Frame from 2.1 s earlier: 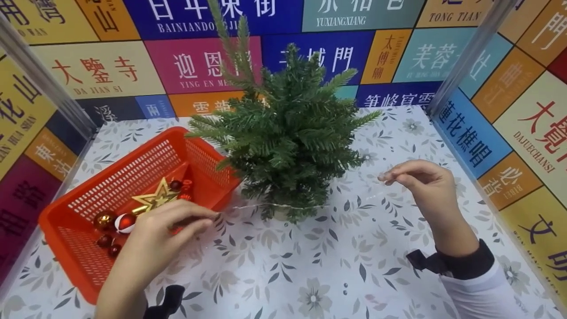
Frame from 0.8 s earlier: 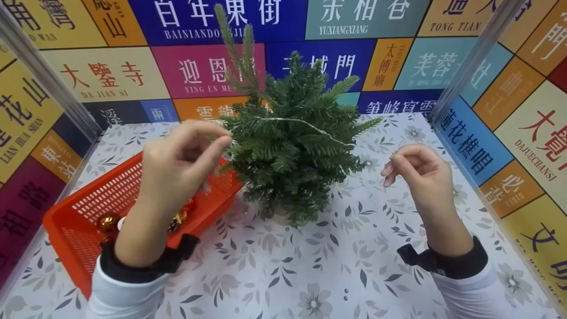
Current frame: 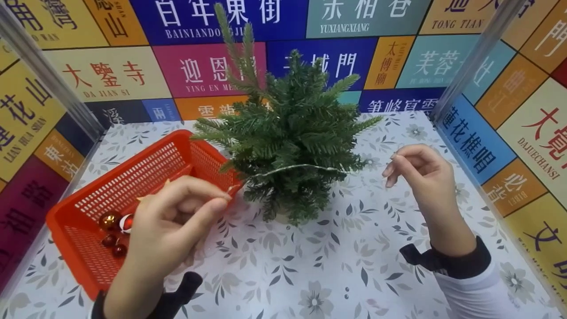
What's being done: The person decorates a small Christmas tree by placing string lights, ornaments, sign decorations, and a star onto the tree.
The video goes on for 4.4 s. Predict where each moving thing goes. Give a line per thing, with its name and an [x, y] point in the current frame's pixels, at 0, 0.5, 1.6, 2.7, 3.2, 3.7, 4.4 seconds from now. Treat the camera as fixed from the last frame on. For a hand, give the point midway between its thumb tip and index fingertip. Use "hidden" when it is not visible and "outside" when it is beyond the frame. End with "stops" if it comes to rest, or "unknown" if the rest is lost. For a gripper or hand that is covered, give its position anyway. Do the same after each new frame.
wire string lights: [308, 166] [301, 107] [304, 40] [307, 68] [312, 68] [292, 78] [274, 98]
left hand: [221, 197] [204, 137] outside [234, 52] [243, 57] [233, 78] [210, 99]
right hand: [398, 155] [395, 147] [382, 117] [387, 113] [389, 109] [370, 122] [368, 126]

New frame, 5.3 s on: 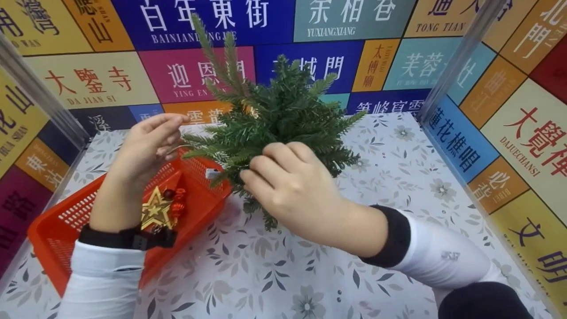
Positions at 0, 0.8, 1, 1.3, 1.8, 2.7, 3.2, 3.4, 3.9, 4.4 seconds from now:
wire string lights: [208, 149] [203, 152] [203, 158] [210, 178] [243, 181] [275, 143] [277, 138] stops
left hand: [193, 116] [195, 119] [196, 121] [195, 125] [201, 135] [218, 140] [219, 138] [218, 139] [211, 133] [203, 143]
right hand: [257, 165] [259, 165] [245, 169] [245, 182] [293, 185] [340, 124] [326, 112] [319, 118] [317, 121] [324, 118]

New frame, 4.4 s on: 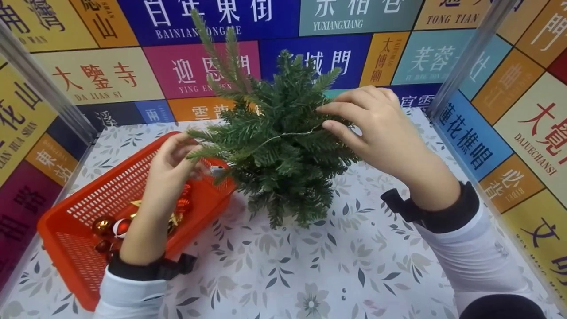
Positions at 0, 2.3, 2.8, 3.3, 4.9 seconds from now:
wire string lights: [283, 135] [295, 128] stops
left hand: [206, 140] [273, 210] [274, 206] [271, 203] unknown

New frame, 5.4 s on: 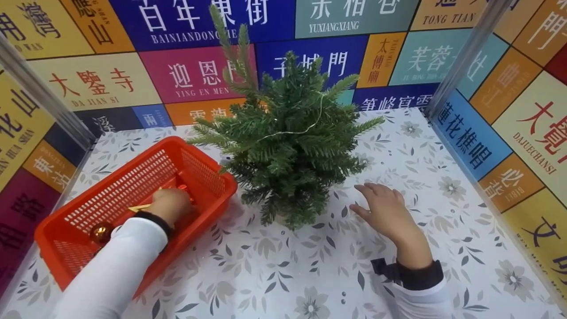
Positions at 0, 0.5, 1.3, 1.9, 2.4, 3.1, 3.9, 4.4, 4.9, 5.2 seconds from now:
red ribbed drop ornament: hidden hidden [169, 198] [266, 257] [293, 259] [306, 247] [311, 245] [292, 267] [300, 261] [291, 250]
right hand: [359, 192] [357, 193] [310, 231] [276, 254] [293, 255] [309, 246] [314, 243] [305, 249] [305, 240] [306, 228]

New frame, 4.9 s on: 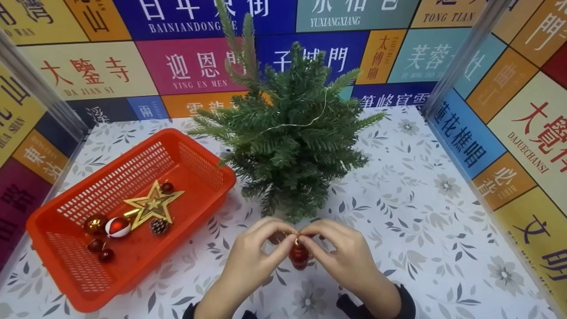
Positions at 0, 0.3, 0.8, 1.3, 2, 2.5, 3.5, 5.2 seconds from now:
red ribbed drop ornament: [299, 255] [289, 244] [291, 237] [295, 237] [294, 241] stops
left hand: [303, 231] [296, 223] [292, 209] [291, 212] [293, 215] [291, 216] [175, 186] unknown
right hand: [305, 233] [307, 222] [308, 210] [306, 212] [305, 217] [315, 222] [354, 189] [359, 189]

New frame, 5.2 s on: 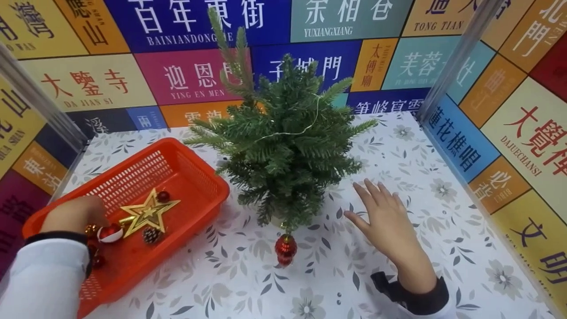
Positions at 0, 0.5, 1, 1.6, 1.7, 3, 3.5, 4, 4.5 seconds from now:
red and white ball ornament: [111, 233] hidden hidden [185, 219] [197, 226] [305, 258] [306, 259] [320, 257] [345, 226]

